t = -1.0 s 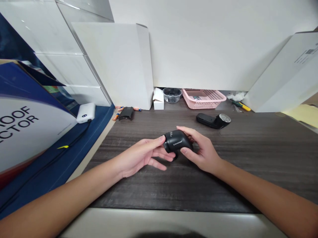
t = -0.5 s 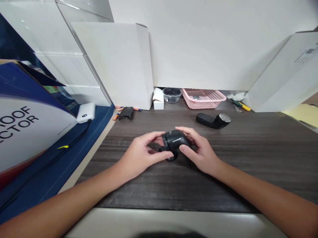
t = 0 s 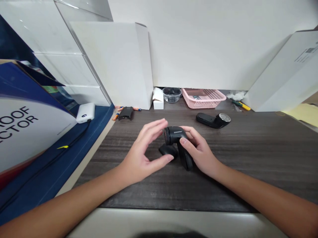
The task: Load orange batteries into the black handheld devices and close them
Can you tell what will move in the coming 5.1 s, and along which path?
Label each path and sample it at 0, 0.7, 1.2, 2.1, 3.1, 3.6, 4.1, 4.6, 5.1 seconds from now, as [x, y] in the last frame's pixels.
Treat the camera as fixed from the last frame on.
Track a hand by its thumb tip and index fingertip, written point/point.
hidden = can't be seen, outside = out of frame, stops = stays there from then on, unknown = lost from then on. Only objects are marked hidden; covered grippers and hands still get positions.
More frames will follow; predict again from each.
black handheld lint remover with silver mesh head: [181, 143] [180, 144] [180, 146] [177, 146] [189, 138] [187, 139] [185, 148] [182, 144] [182, 143]
left hand: [169, 152]/[168, 125] [169, 148]/[161, 128] [168, 144]/[163, 136] [169, 149]/[156, 141] [167, 152]/[157, 157] [168, 152]/[163, 146] [167, 148]/[168, 134] [167, 147]/[165, 129] [164, 145]/[162, 127]
right hand: [179, 140]/[177, 131] [178, 144]/[177, 131] [178, 143]/[176, 133] [179, 137]/[167, 131] [192, 126]/[180, 135] [190, 127]/[178, 138] [185, 135]/[176, 149] [184, 133]/[174, 138] [195, 143]/[175, 129]

